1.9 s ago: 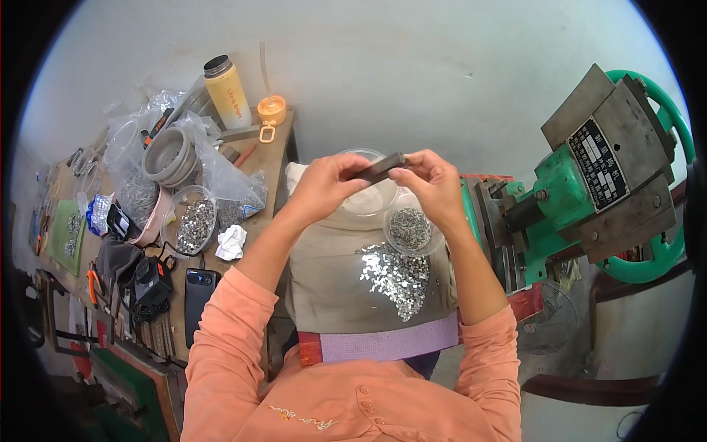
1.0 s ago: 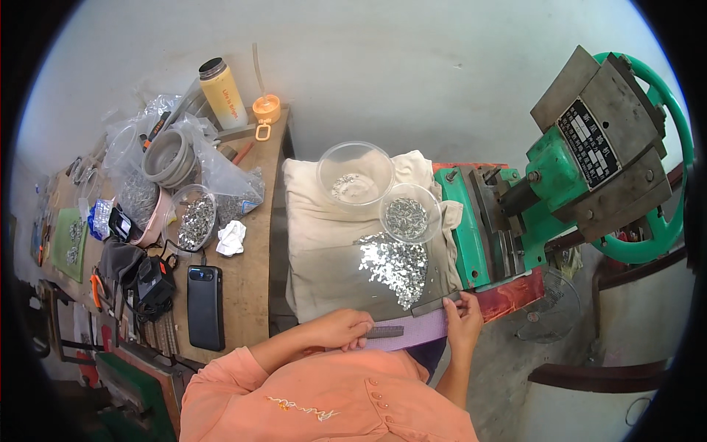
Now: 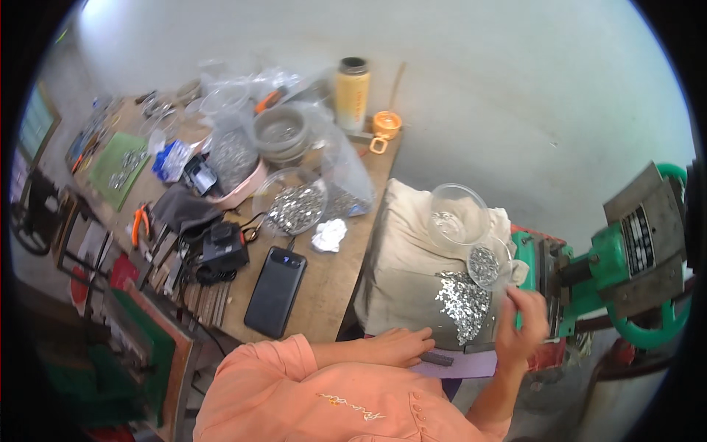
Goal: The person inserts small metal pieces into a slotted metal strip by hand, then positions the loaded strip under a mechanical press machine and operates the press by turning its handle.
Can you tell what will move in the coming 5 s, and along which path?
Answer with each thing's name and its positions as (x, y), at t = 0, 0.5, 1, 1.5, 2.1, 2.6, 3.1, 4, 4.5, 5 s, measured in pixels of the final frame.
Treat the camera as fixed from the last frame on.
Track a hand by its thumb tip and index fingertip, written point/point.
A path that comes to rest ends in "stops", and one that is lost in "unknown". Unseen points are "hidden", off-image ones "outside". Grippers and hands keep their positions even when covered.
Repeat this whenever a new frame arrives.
large clear plastic bowl: (457, 215) (455, 213) (433, 242) stops
left hand: (415, 364)/(421, 350) (419, 358)/(418, 352) (423, 358)/(419, 352) (412, 329)/(424, 308) (413, 317)/(421, 308) (424, 315)/(425, 310) (414, 327)/(412, 321) (396, 348)/(394, 343) (289, 309)/(251, 259) (274, 313)/(240, 260)
right hand: (507, 299)/(509, 289) (450, 254)/(452, 240) (441, 287)/(438, 272) (457, 339)/(461, 332) (440, 321)/(445, 316) (443, 318)/(447, 313) (426, 358)/(431, 352) (440, 310)/(443, 306) stops

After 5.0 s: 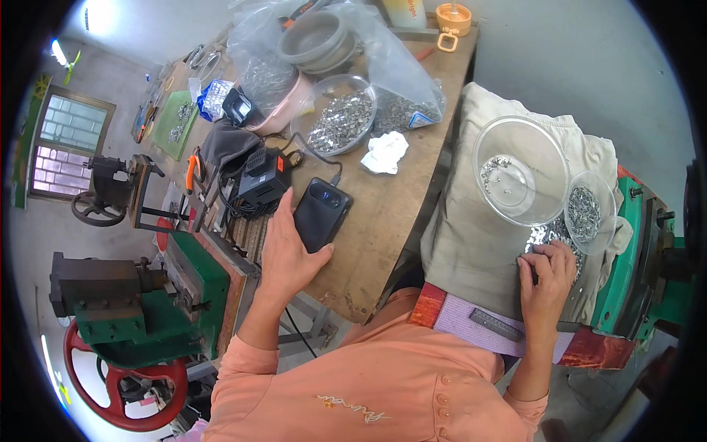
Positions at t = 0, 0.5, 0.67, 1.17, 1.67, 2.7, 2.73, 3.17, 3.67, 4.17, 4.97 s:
black power bank: (318, 218) (306, 219) (308, 219) (304, 230) stops
left hand: (326, 247)/(286, 189) (316, 247)/(274, 191) (320, 241)/(290, 187) (469, 301)/(482, 284) (501, 277)/(521, 258) (498, 267)/(501, 262) (497, 268)/(501, 263) (500, 268)/(502, 262) (467, 309)/(473, 304) (473, 328)/(477, 314) (471, 330)/(478, 310)
right hand: (524, 264)/(530, 260) (524, 264)/(530, 260) (524, 264)/(530, 260) (522, 267)/(528, 262) (517, 280)/(524, 273) (510, 310)/(517, 307) (513, 304)/(520, 300) (513, 307)/(520, 305) (517, 305)/(524, 300) (527, 271)/(533, 265) (516, 278)/(522, 274)

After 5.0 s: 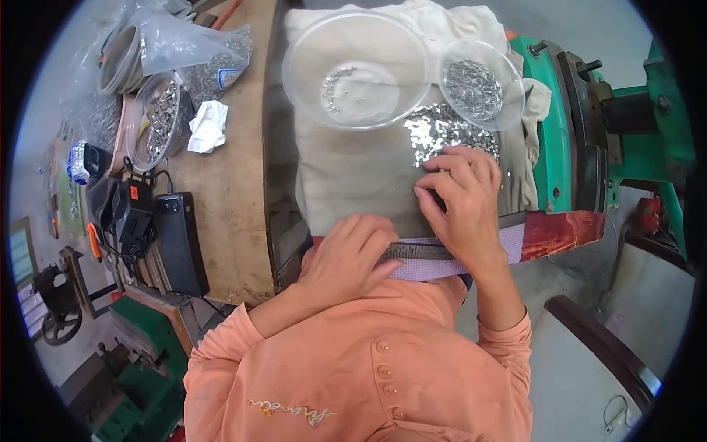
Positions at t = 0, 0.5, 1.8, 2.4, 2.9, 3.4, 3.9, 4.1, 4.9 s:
slotted dark metal strip: (418, 252) (421, 253) (420, 253) (420, 253) (420, 253) (420, 253) (425, 254) (419, 250) (433, 255)
left hand: (399, 267)/(394, 243) (401, 269)/(397, 244) (409, 194)/(412, 184) (384, 200)/(383, 192) (385, 197)/(390, 189) (401, 197)/(401, 191) (389, 253)/(393, 247) (396, 261)/(400, 255) (413, 266)/(415, 256)
right hand: (425, 192)/(429, 185) (423, 202)/(428, 197) (428, 210)/(435, 202) (429, 209)/(431, 205) (430, 210)/(435, 205) (426, 172)/(430, 165) (434, 215)/(441, 210) (426, 262)/(433, 258) (443, 245)/(444, 240)

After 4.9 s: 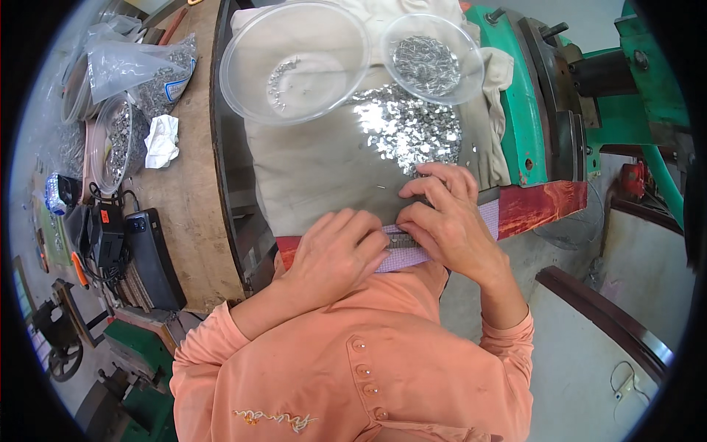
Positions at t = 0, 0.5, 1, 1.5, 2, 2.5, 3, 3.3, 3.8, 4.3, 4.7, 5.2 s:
slotted dark metal strip: (398, 240) (400, 239) (394, 242) (388, 241) (382, 240) (391, 240) (387, 240) stops
left hand: (379, 254)/(379, 243) (385, 245)/(382, 237) (382, 257)/(380, 235) (373, 257)/(371, 238) (361, 255)/(359, 240) (363, 251)/(363, 241) (353, 253)/(350, 241) (367, 252)/(367, 240) (338, 256)/(335, 236) (342, 255)/(342, 240) (331, 253)/(329, 241) (335, 250)/(335, 239)
right hand: (408, 228)/(408, 223) (396, 209)/(393, 201) (399, 211)/(399, 205) (408, 248)/(412, 243) (401, 249)/(405, 248) (403, 208)/(406, 206) (409, 218)/(412, 211) (400, 247)/(404, 241) (405, 173)/(408, 166) (420, 184)/(421, 176) (401, 173)/(402, 167) (396, 187)/(394, 183)

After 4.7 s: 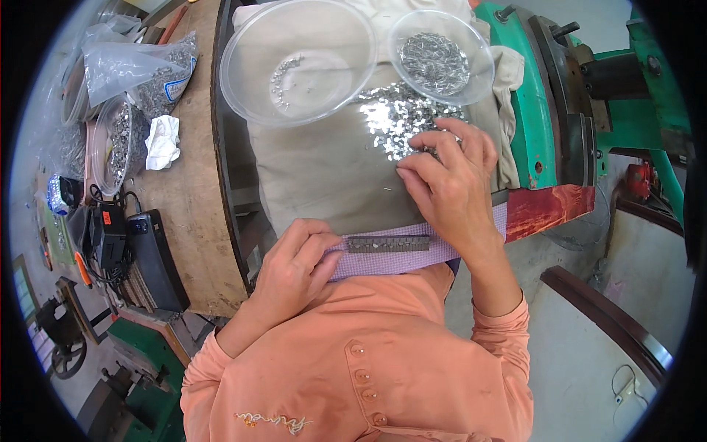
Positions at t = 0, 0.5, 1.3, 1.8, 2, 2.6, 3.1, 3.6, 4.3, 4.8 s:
slotted dark metal strip: (388, 243) (388, 244) (362, 241) (359, 243) (367, 245) (374, 244) (355, 244) (385, 244) (359, 245) (361, 247)
left hand: (336, 256)/(334, 244) (340, 253)/(340, 243) (330, 252)/(329, 245) (344, 252)/(344, 246) (345, 253)/(345, 247) (353, 255)/(352, 244) (342, 258)/(338, 242) (348, 253)/(345, 245) (345, 259)/(341, 241) (354, 260)/(352, 242)
right hand: (407, 175)/(409, 170) (402, 190)/(401, 185) (370, 254)/(365, 251) (372, 252)/(374, 243) (383, 251)/(386, 241) (391, 250)/(393, 244) (370, 254)/(366, 247) (387, 199)/(384, 195) (369, 258)/(371, 251) (378, 253)/(379, 250)

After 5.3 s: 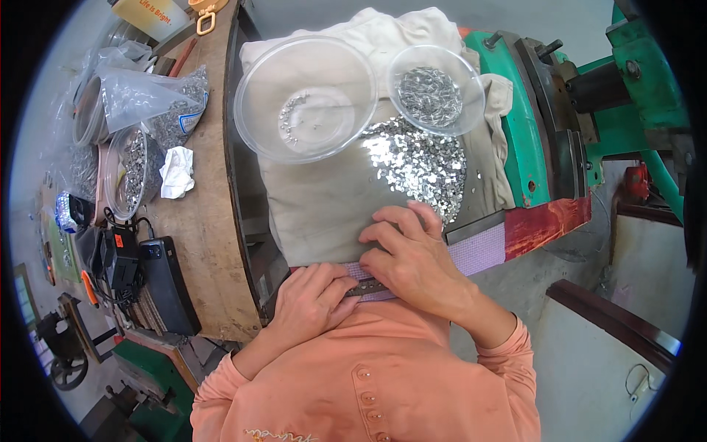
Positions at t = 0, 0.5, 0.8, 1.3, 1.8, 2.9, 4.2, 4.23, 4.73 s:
slotted dark metal strip: (369, 286) (387, 275) (394, 266) (388, 267) (400, 265) (403, 266) (385, 264) (385, 265) (394, 264)
left hand: (352, 301)/(349, 284) (352, 290)/(351, 275) (361, 283)/(359, 266) (360, 281)/(360, 273) (370, 280)/(368, 270) (377, 280)/(375, 270) (352, 279)/(353, 262) (353, 279)/(354, 263) (369, 276)/(368, 267)
right hand: (375, 269)/(372, 264) (407, 205)/(405, 205) (427, 129)/(427, 123) (401, 282)/(404, 276) (408, 229)/(409, 223) (396, 216)/(401, 208) (407, 210)/(410, 204) (406, 209)/(410, 203) (416, 219)/(420, 213)

